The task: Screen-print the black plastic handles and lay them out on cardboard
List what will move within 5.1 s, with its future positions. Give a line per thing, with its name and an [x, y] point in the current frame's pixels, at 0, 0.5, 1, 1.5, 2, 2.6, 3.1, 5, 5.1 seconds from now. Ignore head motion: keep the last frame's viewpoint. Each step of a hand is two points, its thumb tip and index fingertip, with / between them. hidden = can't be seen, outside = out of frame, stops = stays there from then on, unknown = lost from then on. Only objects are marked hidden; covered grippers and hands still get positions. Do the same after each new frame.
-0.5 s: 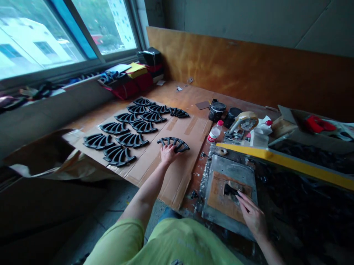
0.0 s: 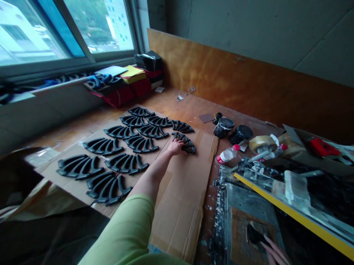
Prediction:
screen-printing frame with green mesh: [296, 210] [296, 210] [296, 210] [296, 210] [236, 213] [232, 212] [236, 215] [309, 190] [309, 190]
ink-covered squeegee: [296, 188] [296, 188] [296, 188] [296, 188] [296, 188] outside outside hidden hidden
fan-shaped bunch of black handles: [184, 141] [178, 137] stops
black plastic handle: [277, 257] [253, 229] [287, 263] outside hidden hidden hidden outside outside
black plastic handle: hidden hidden hidden hidden hidden hidden hidden [283, 236] [265, 243]
left hand: [185, 154]/[184, 146] [182, 144]/[179, 139] [191, 153]/[188, 148] [266, 190]/[255, 188] [265, 242]/[250, 225] [236, 238]/[225, 216] [238, 239]/[226, 218] [225, 211]/[215, 208] [251, 208]/[240, 200]

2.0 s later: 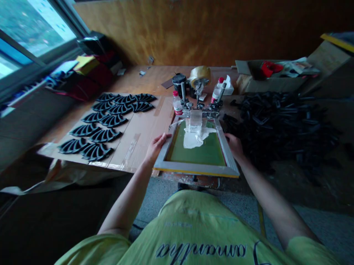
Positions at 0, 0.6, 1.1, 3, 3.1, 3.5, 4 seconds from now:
screen-printing frame with green mesh: [196, 146] [195, 148] [196, 148] [209, 99] [209, 99] [205, 124] [197, 149]
ink-covered squeegee: [195, 121] [194, 147] [195, 152] hidden hidden [190, 109] [190, 109]
black plastic handle: hidden hidden hidden [210, 141] [197, 148] [195, 149] hidden
left hand: [167, 134]/[172, 135] [175, 149]/[174, 144] [175, 149]/[174, 144] [159, 134]/[161, 139] [157, 120]/[164, 122] [150, 114]/[166, 118] [166, 145]/[171, 144]
right hand: [221, 136]/[220, 134] [199, 149]/[196, 151] [197, 153]/[194, 154] [211, 144]/[212, 140] [200, 148]/[198, 145] [199, 151]/[191, 148] [222, 130]/[217, 129]

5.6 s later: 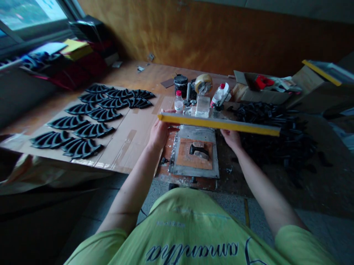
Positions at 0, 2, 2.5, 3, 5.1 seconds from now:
screen-printing frame with green mesh: [211, 122] [200, 149] [195, 149] [196, 149] [217, 103]
ink-covered squeegee: [203, 107] [203, 107] [196, 147] [197, 154] hidden
left hand: [164, 109]/[176, 113] [167, 138]/[174, 140] [175, 153]/[173, 148] [175, 152]/[174, 147] [158, 112]/[165, 114]

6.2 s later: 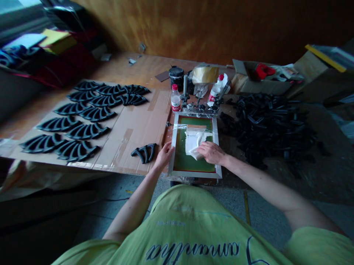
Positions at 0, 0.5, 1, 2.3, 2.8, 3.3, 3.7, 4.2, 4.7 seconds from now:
screen-printing frame with green mesh: [195, 145] [195, 145] [211, 122] [220, 97] [220, 97] [201, 143] [195, 146] stops
ink-covered squeegee: [198, 151] [198, 146] [201, 104] [201, 104] [201, 104] [201, 104] [193, 134] [196, 146] [198, 124]
black plastic handle: hidden hidden [198, 147] [134, 154] stops
left hand: [174, 147]/[173, 143] [174, 147]/[173, 142] [163, 111]/[172, 111] [138, 154]/[137, 161] [158, 118]/[161, 122] [165, 131]/[173, 134] [174, 149]/[172, 143] [174, 149]/[173, 144] [171, 141]/[172, 138]
right hand: [202, 152]/[199, 154] [197, 149]/[194, 146] [220, 124]/[220, 124] [258, 144]/[255, 141] [202, 148]/[196, 144] [225, 131]/[222, 127] [195, 138]/[195, 135] [200, 149]/[196, 150] [207, 120]/[208, 110]

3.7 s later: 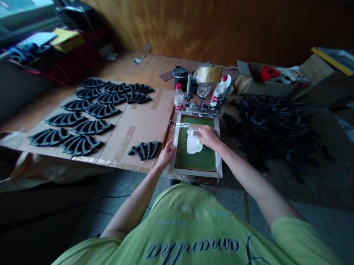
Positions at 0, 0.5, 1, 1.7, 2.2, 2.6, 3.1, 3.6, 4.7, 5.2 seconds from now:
screen-printing frame with green mesh: [197, 145] [197, 144] [199, 145] [223, 95] stops
ink-covered squeegee: [195, 132] [198, 144] [201, 122] hidden hidden hidden hidden [204, 88] stops
black plastic handle: [156, 149] [156, 149] [156, 149] [156, 149] [156, 149] [156, 149] [157, 147] [152, 141] [139, 109] [140, 110]
black plastic handle: [150, 149] [150, 149] [150, 149] [150, 149] [150, 149] [150, 149] [151, 148] [144, 140] [132, 106] [135, 109]
black plastic handle: [143, 150] [143, 150] [143, 150] [143, 150] [143, 150] [143, 150] [143, 149] [133, 139] [126, 104] [130, 108]
black plastic handle: [136, 152] [136, 152] [136, 152] [136, 152] [136, 152] [136, 152] [136, 150] [129, 141] [121, 104] [125, 108]
black plastic handle: hidden hidden hidden [189, 148] [150, 153] [130, 156] [129, 155] [124, 146] [114, 105] [119, 108]
black plastic handle: hidden hidden hidden hidden hidden [229, 138] [196, 144] [196, 145] [199, 147] [197, 145]
left hand: [176, 147]/[174, 141] [175, 147]/[174, 142] [174, 138]/[174, 136] [194, 149]/[197, 155] unknown
right hand: [197, 136]/[197, 134] [202, 148]/[198, 149] [210, 120]/[211, 110] [193, 149]/[193, 150] [247, 146]/[241, 145] [229, 142]/[226, 137] [199, 146]/[194, 144] [199, 145]/[193, 143] [199, 146]/[193, 143] [192, 149]/[189, 140]

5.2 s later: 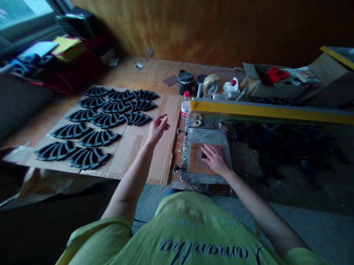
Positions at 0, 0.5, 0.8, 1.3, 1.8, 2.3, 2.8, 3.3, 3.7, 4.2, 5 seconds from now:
screen-printing frame with green mesh: [260, 115] [212, 149] [207, 154] [208, 154] [210, 155] [242, 123] [247, 112] stops
ink-covered squeegee: [220, 97] [220, 97] [217, 138] [221, 165] [218, 153] [225, 105] stops
black plastic handle: [207, 154] hidden hidden hidden hidden [212, 156] [196, 155] [158, 154] [158, 155] [163, 156] [165, 157]
black plastic handle: hidden hidden hidden hidden hidden hidden hidden hidden hidden [245, 148] [210, 156]
left hand: [166, 117]/[167, 116] [186, 138]/[188, 136] [188, 153]/[182, 145] [188, 154]/[185, 148] [189, 155]/[184, 147] [183, 116]/[190, 117] [205, 156]/[206, 161] [164, 157]/[159, 161] [165, 157]/[160, 160] [167, 158]/[162, 161] [179, 122]/[182, 123]
right hand: [204, 160]/[200, 150] [235, 142]/[231, 140] [212, 139]/[215, 128] [217, 162]/[213, 164] [210, 155]/[207, 149] [223, 147]/[225, 145] [204, 163]/[204, 162] [285, 168]/[288, 166] [263, 152]/[264, 153] [244, 151]/[245, 146] [211, 156]/[206, 155]

